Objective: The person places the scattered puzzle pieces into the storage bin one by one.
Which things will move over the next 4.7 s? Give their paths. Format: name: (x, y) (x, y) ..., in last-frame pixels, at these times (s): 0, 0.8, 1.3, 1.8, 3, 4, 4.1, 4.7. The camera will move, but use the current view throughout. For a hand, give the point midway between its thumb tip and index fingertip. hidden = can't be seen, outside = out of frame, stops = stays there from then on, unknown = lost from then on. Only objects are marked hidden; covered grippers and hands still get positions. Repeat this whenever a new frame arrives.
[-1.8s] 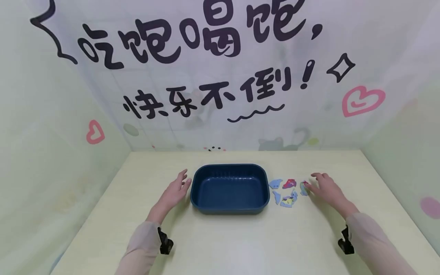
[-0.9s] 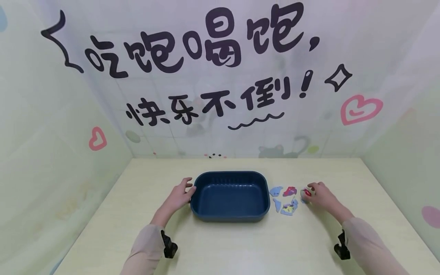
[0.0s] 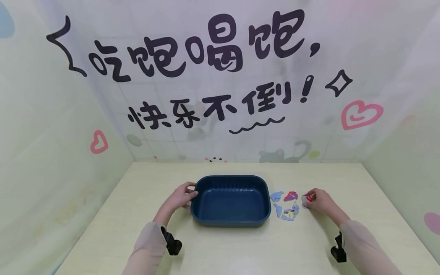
blue, yellow and red puzzle piece: (307, 199) (305, 199) (305, 200) (306, 201) (291, 191) (273, 182) (272, 182) (259, 183)
right hand: (299, 199) (298, 197) (298, 197) (300, 197) (282, 190) (264, 181) (263, 181) (250, 179)

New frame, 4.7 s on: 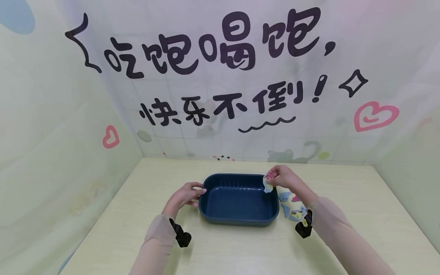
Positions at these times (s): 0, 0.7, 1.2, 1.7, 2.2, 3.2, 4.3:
blue, yellow and red puzzle piece: (268, 183) (253, 185) (241, 187) (229, 188) (223, 191) stops
right hand: (259, 178) (243, 179) (234, 182) (225, 184) (219, 187) (225, 184) (252, 179)

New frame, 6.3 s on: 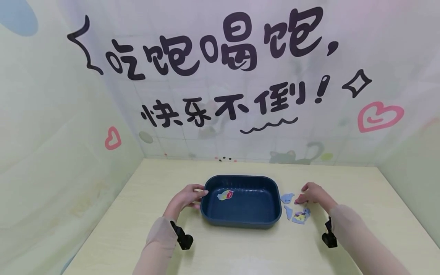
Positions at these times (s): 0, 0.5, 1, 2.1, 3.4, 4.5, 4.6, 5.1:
pink puzzle piece: (300, 199) (300, 200) (300, 198) (303, 196) (284, 185) (260, 189) (258, 189) (250, 192)
right hand: (293, 196) (293, 197) (293, 198) (295, 192) (276, 180) (252, 184) (251, 184) (243, 187)

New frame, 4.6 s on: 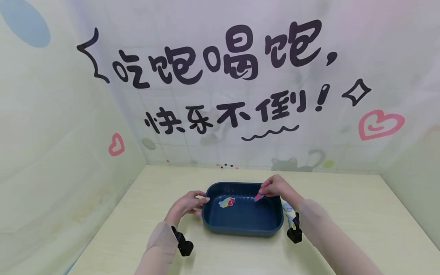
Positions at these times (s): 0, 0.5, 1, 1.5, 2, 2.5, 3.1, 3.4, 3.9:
pink puzzle piece: (259, 196) (252, 199) (246, 202) stops
right hand: (252, 190) (245, 194) (239, 196) (237, 197) (237, 196) (246, 194) (255, 187) (263, 187) (273, 190)

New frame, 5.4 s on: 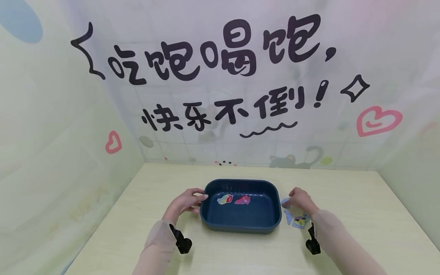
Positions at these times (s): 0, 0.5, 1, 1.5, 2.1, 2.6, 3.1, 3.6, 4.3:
light blue puzzle piece: (286, 202) (285, 201) (285, 200) (285, 202) (287, 194) (286, 186) (272, 185) (262, 191) (258, 202)
right hand: (279, 200) (280, 202) (279, 202) (280, 201) (280, 192) (278, 184) (264, 182) (254, 188) (251, 198)

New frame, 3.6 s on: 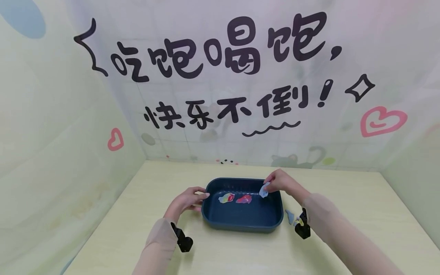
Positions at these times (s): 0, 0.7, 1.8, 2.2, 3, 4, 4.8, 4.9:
light blue puzzle piece: (265, 190) (260, 201) stops
right hand: (256, 187) (253, 197) (262, 185) (277, 188) (294, 205) (293, 214) (296, 212) (297, 210)

